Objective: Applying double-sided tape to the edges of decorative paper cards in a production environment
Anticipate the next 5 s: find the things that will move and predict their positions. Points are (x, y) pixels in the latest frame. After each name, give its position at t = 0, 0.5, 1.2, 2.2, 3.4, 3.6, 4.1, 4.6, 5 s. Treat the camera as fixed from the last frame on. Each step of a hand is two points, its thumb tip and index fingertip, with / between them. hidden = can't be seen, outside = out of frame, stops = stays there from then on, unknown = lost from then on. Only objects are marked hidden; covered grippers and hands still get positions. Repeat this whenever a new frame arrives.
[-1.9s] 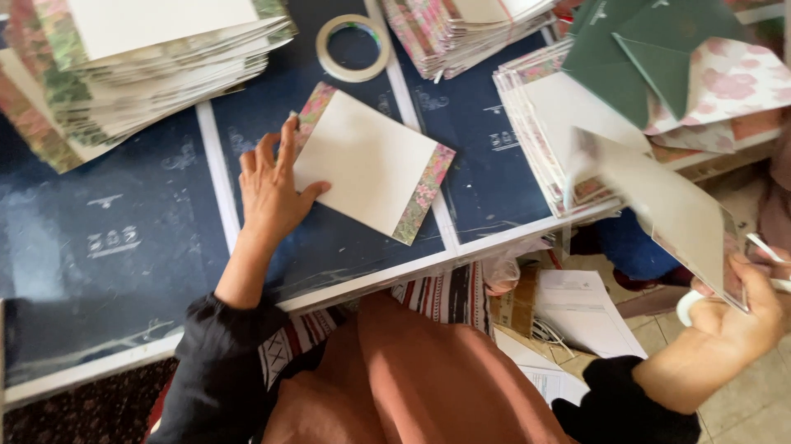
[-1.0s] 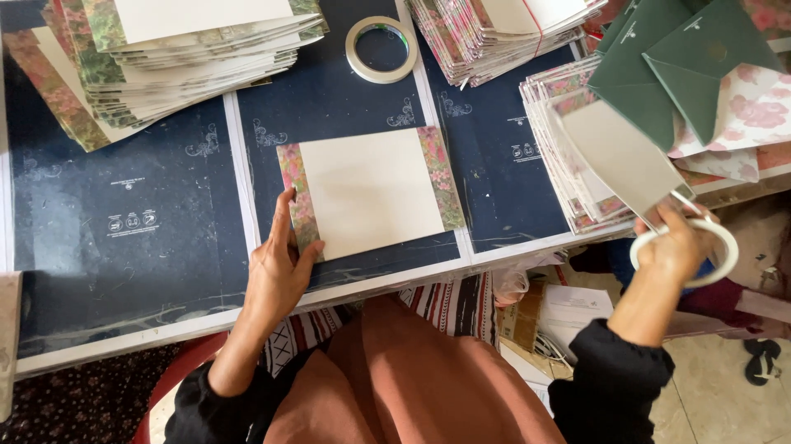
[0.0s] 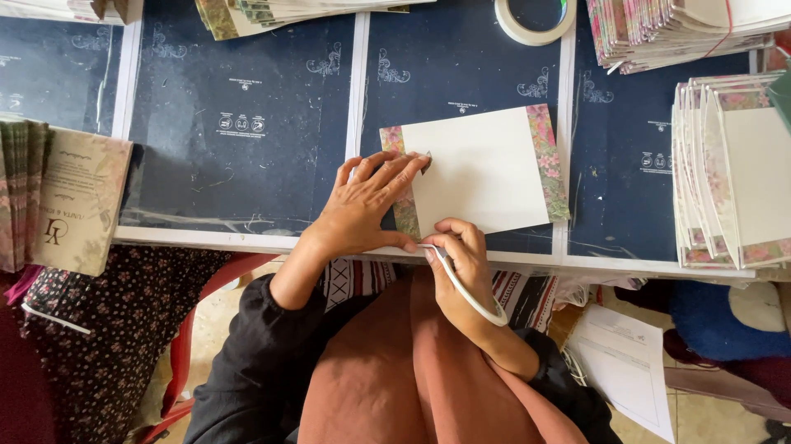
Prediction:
white double-sided tape roll: (470, 286) (598, 262) (502, 300) (542, 319) (570, 278) (486, 298) (505, 284) (636, 232) (554, 273)
white card with floral borders: (475, 174) (471, 175) (491, 156) (488, 155) (511, 135) (514, 161) (511, 165) (506, 164) (477, 129)
left hand: (420, 256)/(422, 157) (414, 256)/(426, 165) (450, 202)/(471, 160) (473, 254)/(486, 176) (434, 197)/(468, 161) (446, 219)/(470, 166) (453, 243)/(464, 171) (459, 245)/(466, 172) (426, 178)/(448, 127)
right hand: (429, 249)/(426, 246) (553, 218)/(556, 216) (460, 254)/(469, 244) (495, 265)/(500, 259) (526, 232)/(529, 235) (440, 262)/(457, 253) (469, 233)/(471, 238) (603, 185)/(601, 188) (508, 228)/(518, 227)

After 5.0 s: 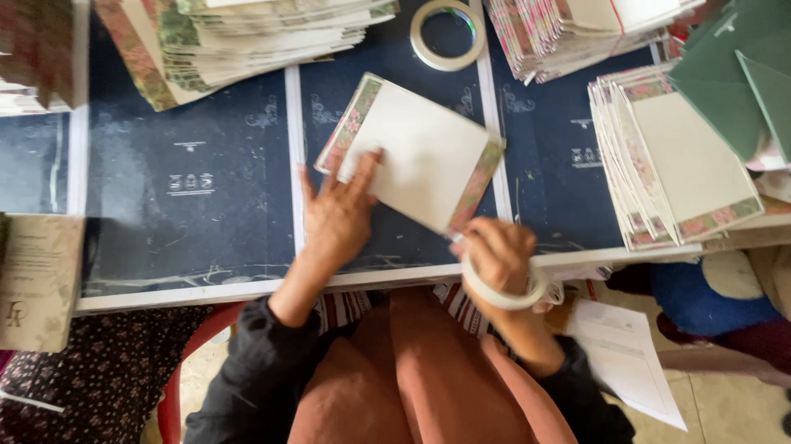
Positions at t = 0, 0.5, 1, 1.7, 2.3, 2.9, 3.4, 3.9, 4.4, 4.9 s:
white double-sided tape roll: (504, 279) (468, 284) (518, 238) (529, 265) (488, 295) outside (767, 278) (639, 115) (521, 267) (451, 308)
white card with floral borders: (410, 155) (405, 162) (402, 164) (402, 163) (426, 186) (716, 182) (696, 167) (711, 165) (699, 171) (699, 171)
white card with floral borders: outside outside outside outside outside outside (412, 82) (456, 180) (439, 191) (431, 188)
left hand: (373, 207)/(382, 158) (412, 255)/(414, 190) (415, 253)/(414, 186) (467, 211)/(491, 184) (369, 179)/(356, 104) outside (383, 153)/(424, 129) (438, 230)/(455, 196) (401, 240)/(397, 175) (411, 274)/(404, 186)
right hand: (456, 242)/(465, 240) (432, 245)/(427, 246) (479, 206)/(475, 208) (487, 215)/(487, 217) (415, 295)/(448, 234) (786, 269)/(781, 237) (651, 260)/(764, 203) (628, 63)/(678, 24) (470, 227)/(468, 232) (411, 272)/(408, 259)

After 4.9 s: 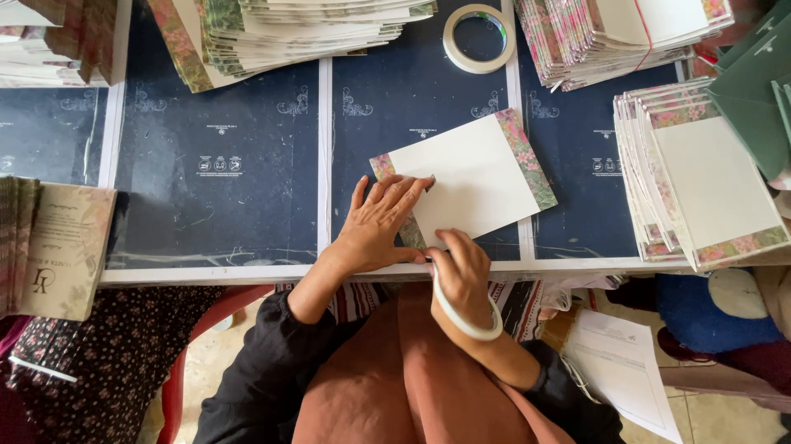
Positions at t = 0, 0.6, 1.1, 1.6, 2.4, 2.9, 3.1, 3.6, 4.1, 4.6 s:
white double-sided tape roll: (467, 302) (578, 235) (482, 285) (488, 266) (545, 213) (516, 276) (469, 306) (484, 288) (585, 207) (518, 265)
white card with floral borders: (463, 180) (460, 182) (428, 156) (429, 155) (426, 155) (459, 150) (464, 172) (463, 176) (460, 173) (426, 155)
left hand: (429, 267)/(427, 180) (429, 268)/(432, 187) (414, 214)/(434, 177) (433, 244)/(435, 181) (425, 227)/(402, 145) (402, 200)/(406, 152) (427, 232)/(441, 188) (432, 261)/(431, 191) (437, 260)/(440, 194) (379, 190)/(382, 137)
right hand: (429, 265)/(428, 251) (545, 199)/(549, 200) (428, 262)/(451, 245) (450, 231)/(449, 232) (517, 184)/(512, 174) (478, 238)/(479, 237) (415, 276)/(435, 270) (444, 251)/(444, 253) (540, 178)/(542, 183) (470, 236)/(482, 229)

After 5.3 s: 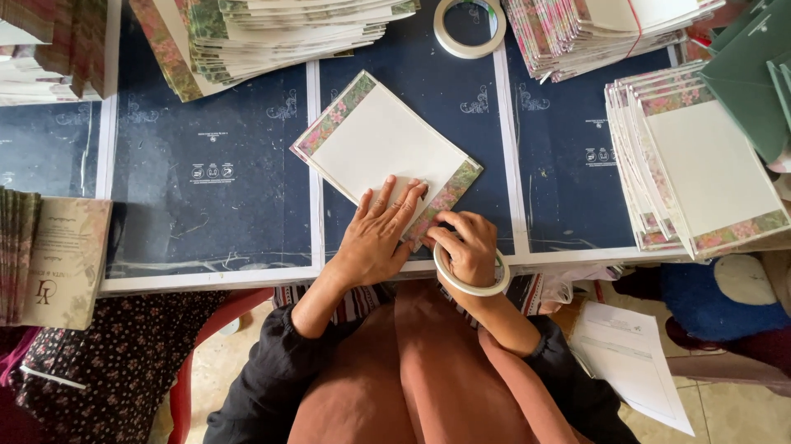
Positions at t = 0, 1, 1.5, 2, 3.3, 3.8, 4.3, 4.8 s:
white double-sided tape roll: (472, 266) (524, 197) (467, 247) (567, 299) (434, 282) (441, 281) (557, 215) (489, 270)
white card with floral borders: (387, 160) (385, 163) (412, 168) (512, 212) (706, 153) stops
white card with floral borders: outside outside outside outside (426, 176) (425, 177) (426, 176) (409, 153)
left hand: (412, 249)/(420, 188) (452, 203)/(471, 171) (367, 171)/(336, 109) (266, 6)/outside (387, 235)/(387, 175) (399, 261)/(395, 181) (397, 262)/(397, 188) (363, 192)/(366, 147)
right hand: (435, 234)/(429, 235) (488, 167)/(487, 168) (402, 248)/(421, 195) (526, 259)/(524, 240) (394, 268)/(386, 267) (401, 265)/(398, 254) (514, 187)/(517, 187) (452, 236)/(459, 232)

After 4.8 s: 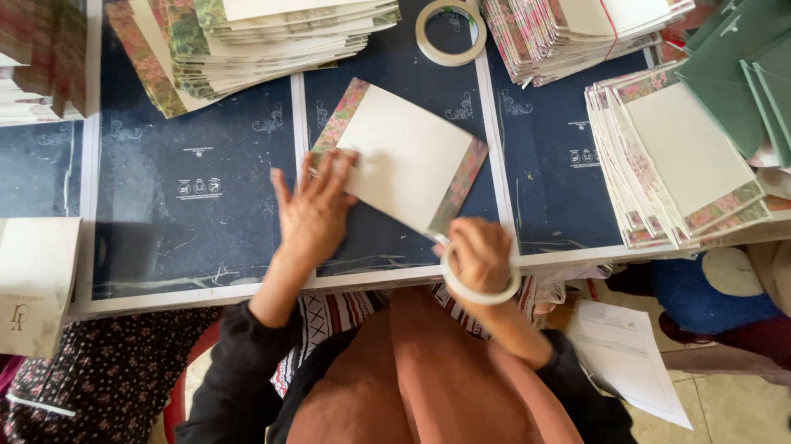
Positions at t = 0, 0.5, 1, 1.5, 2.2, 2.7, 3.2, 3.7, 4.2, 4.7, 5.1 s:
white double-sided tape roll: (481, 273) (438, 296) (465, 270) (496, 241) (449, 300) (453, 280) (452, 278) (554, 202) (444, 294) (452, 266) (500, 193)
white card with floral borders: (397, 159) (402, 157) (400, 160) (401, 160) (428, 170) (431, 174) (429, 174) (428, 173) (372, 164) stops
left hand: (352, 199)/(354, 154) (371, 198)/(361, 144) (403, 251)/(396, 181) (410, 247)/(395, 183) (361, 208)/(372, 168) (397, 257)/(393, 194) (412, 256)/(389, 188) (411, 257)/(397, 190) (397, 225)/(394, 174) (406, 248)/(390, 185) (404, 249)/(397, 182)
right hand: (443, 240)/(450, 236) (384, 275)/(406, 255) (422, 239)/(424, 235) (461, 210)/(459, 208) (399, 273)/(417, 259) (413, 246)/(416, 248) (419, 241)/(415, 249) (515, 172)/(516, 174) (398, 268)/(408, 249) (420, 235)/(410, 237) (462, 174)/(460, 176)

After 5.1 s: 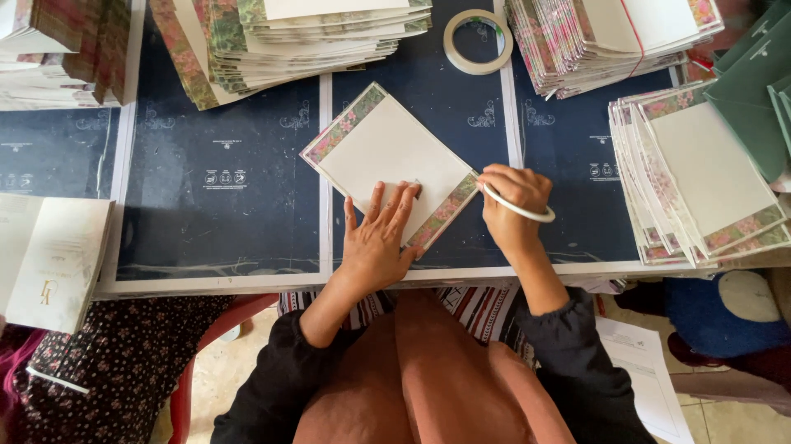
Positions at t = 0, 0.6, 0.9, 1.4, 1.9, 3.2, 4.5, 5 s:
white double-sided tape roll: (518, 203) (523, 244) (473, 257) (585, 319) (744, 223) (555, 237) (473, 282) (509, 232)
white card with floral borders: (392, 171) (393, 172) (412, 179) (511, 223) (717, 166) (707, 173) stops
white card with floral borders: (335, 7) (335, 7) (335, 7) outside (368, 9) (454, 182) (399, 167) (395, 165)
left hand: (420, 253)/(418, 187) (460, 205)/(477, 173) (379, 163)/(355, 112) (281, 20)/outside (363, 70)/(389, 40) (420, 266)/(421, 193) (415, 258)/(408, 186) (429, 257)/(408, 186)
right hand: (481, 183)/(480, 184) (487, 200)/(485, 203) (409, 256)/(427, 210) (543, 272)/(540, 253) (714, 228)/(717, 172) (504, 217)/(510, 214) (435, 247)/(434, 246) (471, 209)/(469, 210)

